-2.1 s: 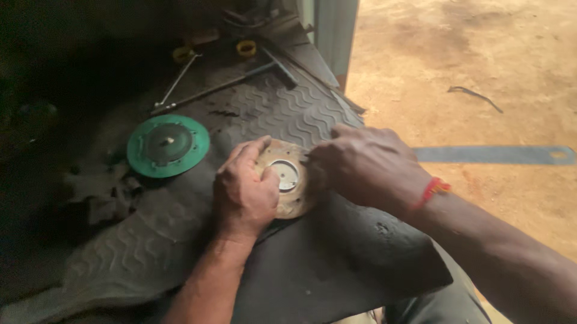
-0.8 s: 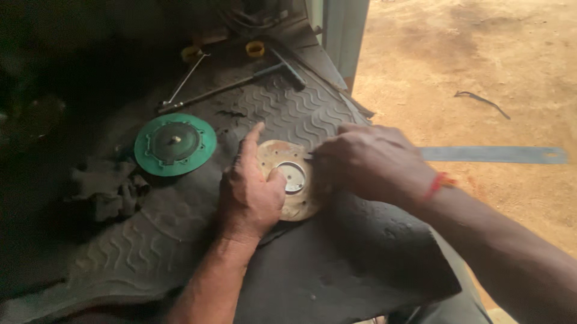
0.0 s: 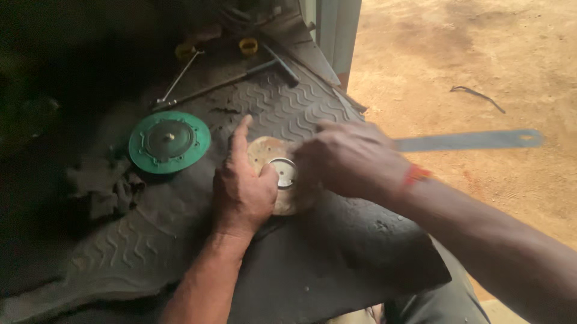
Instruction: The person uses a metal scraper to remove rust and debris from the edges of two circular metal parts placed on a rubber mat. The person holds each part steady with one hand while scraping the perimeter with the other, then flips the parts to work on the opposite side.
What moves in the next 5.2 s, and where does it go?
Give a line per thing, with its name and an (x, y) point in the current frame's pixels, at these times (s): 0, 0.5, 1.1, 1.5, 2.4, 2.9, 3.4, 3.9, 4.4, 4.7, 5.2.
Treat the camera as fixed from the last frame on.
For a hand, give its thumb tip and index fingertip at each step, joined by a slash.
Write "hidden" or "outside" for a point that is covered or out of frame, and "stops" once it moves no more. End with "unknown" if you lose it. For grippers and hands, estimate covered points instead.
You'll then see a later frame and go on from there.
rusty round metal disc: (281, 175) (281, 173) (282, 173) (278, 172) (257, 141) (265, 151) (268, 164) (267, 162) (264, 164) (263, 160) (262, 157)
long flat metal scraper blade: (419, 144) (439, 152) (442, 161) (420, 150) (407, 149) (407, 150) (407, 150) (404, 144) (395, 148) stops
left hand: (268, 164)/(244, 114) (267, 163)/(244, 111) (265, 165)/(240, 112) (265, 164)/(239, 111) (245, 131)/(218, 99) (253, 143)/(233, 115) (265, 143)/(236, 126) (268, 145)/(243, 125) (263, 144)/(238, 125) (262, 141)/(236, 124) (256, 139)/(231, 122)
right hand: (311, 163)/(306, 163) (321, 168)/(313, 172) (322, 177)/(312, 176) (313, 172)/(305, 168) (321, 131)/(315, 129) (316, 141)/(312, 137) (318, 137)/(316, 131) (310, 130)/(316, 130) (310, 163)/(303, 158) (310, 173)/(304, 161) (303, 172)/(296, 170)

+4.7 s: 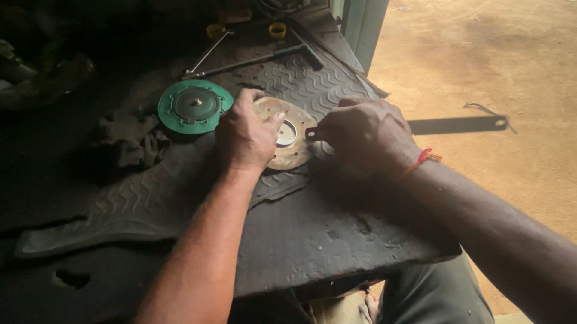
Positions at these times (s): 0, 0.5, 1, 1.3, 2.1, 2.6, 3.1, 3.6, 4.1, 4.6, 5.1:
long flat metal scraper blade: (410, 128) (414, 126) (417, 124) (408, 127) (411, 128) (410, 129) (412, 130) (411, 126) (397, 128) stops
left hand: (284, 115)/(262, 97) (279, 112)/(257, 94) (279, 112)/(258, 96) (279, 111)/(257, 94) (277, 113)/(255, 94) stops
right hand: (328, 147)/(322, 136) (322, 144)/(315, 142) (325, 149)/(324, 145) (315, 157)/(317, 150) (324, 144)/(326, 142) (323, 145)/(324, 145) (323, 149)/(330, 146) (322, 140)/(328, 137) (308, 143)/(320, 140) (310, 154)/(319, 149) (312, 161)/(312, 155)

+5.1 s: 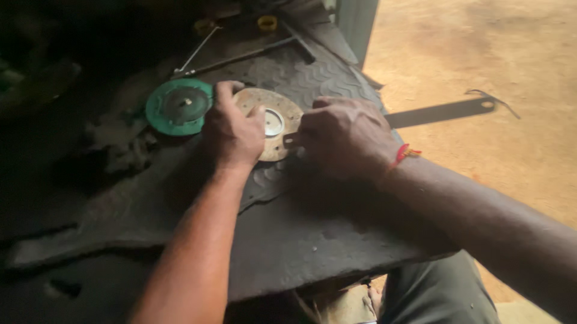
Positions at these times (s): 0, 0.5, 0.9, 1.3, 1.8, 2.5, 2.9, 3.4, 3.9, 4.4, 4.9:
long flat metal scraper blade: (391, 121) (414, 120) (402, 120) (407, 119) (416, 119) (386, 126) (393, 123) (387, 124) (379, 124) (402, 115) (407, 123)
right hand: (302, 158)/(302, 152) (314, 127)/(328, 126) (311, 139)/(323, 137) (303, 139)/(323, 134) (314, 127)/(327, 128) (300, 144)/(312, 138) (293, 148)/(307, 136) (292, 150)/(302, 138) (290, 154)/(300, 140) (295, 129)/(313, 124) (314, 137)/(311, 126)

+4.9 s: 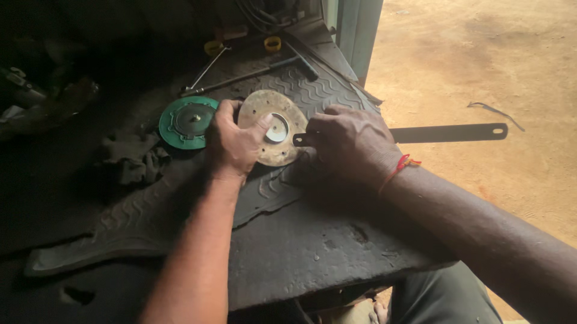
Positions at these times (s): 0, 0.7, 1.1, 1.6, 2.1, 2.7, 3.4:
rusty round metal disc: (273, 129) (268, 134) (265, 133) (306, 138) (299, 140) (307, 142) (306, 135)
long flat metal scraper blade: (400, 136) (375, 136) (378, 132) (397, 116) (388, 117) (393, 131) (397, 138)
left hand: (268, 118)/(247, 106) (255, 125)/(240, 105) (255, 122)/(240, 103) (283, 152)/(295, 134) (280, 137)/(276, 117) (287, 139)/(283, 128) (291, 137)/(288, 124)
right hand: (311, 150)/(308, 139) (299, 166)/(287, 154) (297, 156)/(285, 145) (346, 82)/(343, 76) (339, 92)/(336, 75) (323, 122)/(318, 113) (321, 126)/(315, 122)

